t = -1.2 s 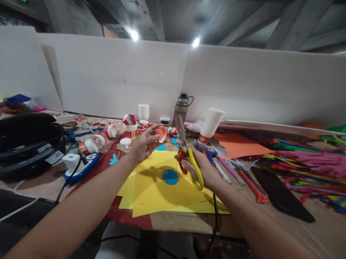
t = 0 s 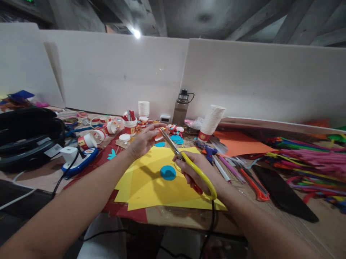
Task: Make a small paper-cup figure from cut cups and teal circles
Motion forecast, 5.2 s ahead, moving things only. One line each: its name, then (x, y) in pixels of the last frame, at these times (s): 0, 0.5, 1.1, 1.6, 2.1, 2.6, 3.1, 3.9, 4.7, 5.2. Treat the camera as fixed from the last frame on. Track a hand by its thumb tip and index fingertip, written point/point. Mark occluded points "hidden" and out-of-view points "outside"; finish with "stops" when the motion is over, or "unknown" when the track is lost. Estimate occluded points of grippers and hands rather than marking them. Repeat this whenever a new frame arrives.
left hand: (160, 130)/(165, 126) (161, 133)/(167, 127) (161, 134)/(168, 128) (162, 134)/(169, 128) (161, 133)/(168, 128) (159, 133)/(166, 127) (160, 134)/(168, 128) (161, 134)/(169, 129) (160, 131)/(159, 130) (161, 130)/(160, 132)
right hand: (175, 160)/(174, 164) (175, 160)/(178, 168) (176, 161)/(178, 169) (176, 162)/(179, 169) (176, 163)/(180, 169) (176, 160)/(182, 169) (177, 162)/(180, 168) (178, 161)/(181, 168) (175, 162)/(181, 169) (186, 158)/(181, 147)

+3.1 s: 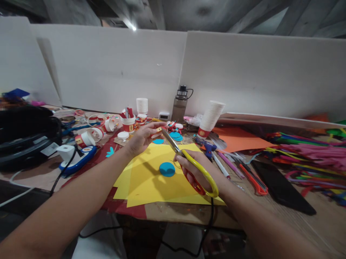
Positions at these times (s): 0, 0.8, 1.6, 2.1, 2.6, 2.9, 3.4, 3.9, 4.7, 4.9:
scissors with yellow and red handles: (184, 157) (185, 157) (183, 156) (185, 150) (185, 150) (185, 149) (185, 149) (187, 149) stops
cut cup base with orange disc: (157, 132) (158, 132) (154, 131) (154, 131) (155, 134) (156, 136) (157, 137) (157, 137) (170, 154) (170, 152)
left hand: (158, 131)/(166, 124) (159, 131)/(167, 125) (159, 128)/(157, 127) (159, 127)/(158, 129) (161, 131)/(161, 130) (162, 133)/(164, 131) (163, 135)/(164, 134) (162, 133)/(163, 132) (177, 151)/(177, 151) (176, 154)/(176, 153)
right hand: (176, 158)/(179, 164) (177, 158)/(180, 164) (174, 158)/(180, 165) (185, 155)/(180, 144) (187, 156)/(182, 144) (188, 155)/(181, 144) (190, 154)/(181, 144) (185, 153)/(181, 148) (182, 152)/(180, 139) (183, 155)/(179, 140)

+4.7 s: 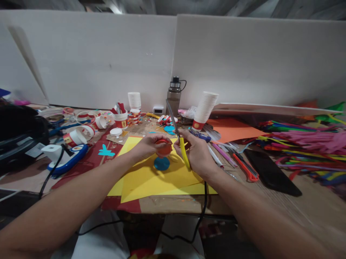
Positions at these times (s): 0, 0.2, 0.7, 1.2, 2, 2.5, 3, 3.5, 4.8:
scissors with yellow and red handles: (181, 140) (180, 139) (180, 139) (188, 134) (188, 133) (185, 135) (193, 132) (189, 139) (177, 152)
cut cup base with orange disc: (163, 147) (163, 146) (165, 149) (153, 131) (168, 134) (169, 143) (170, 140) (154, 126) (152, 121)
left hand: (170, 144)/(170, 144) (169, 147)/(169, 146) (171, 149)/(171, 148) (157, 125)/(156, 123) (168, 134)/(162, 131) (174, 142)/(178, 143) (165, 143)/(176, 133) (151, 134)/(162, 119) (147, 128)/(159, 113)
right hand: (175, 145)/(173, 132) (176, 148)/(172, 132) (176, 146)/(172, 133) (176, 141)/(179, 132) (173, 140)/(178, 126) (175, 143)/(178, 129) (180, 139)/(183, 126) (179, 142)/(175, 136) (171, 156)/(171, 158)

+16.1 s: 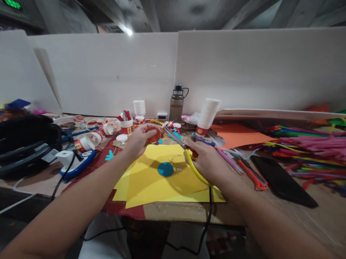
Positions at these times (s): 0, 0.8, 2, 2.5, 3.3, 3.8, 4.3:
cut cup base with orange disc: (154, 134) (154, 139) (156, 143) stops
left hand: (159, 130)/(158, 129) (160, 134)/(159, 134) (161, 138)/(161, 139) stops

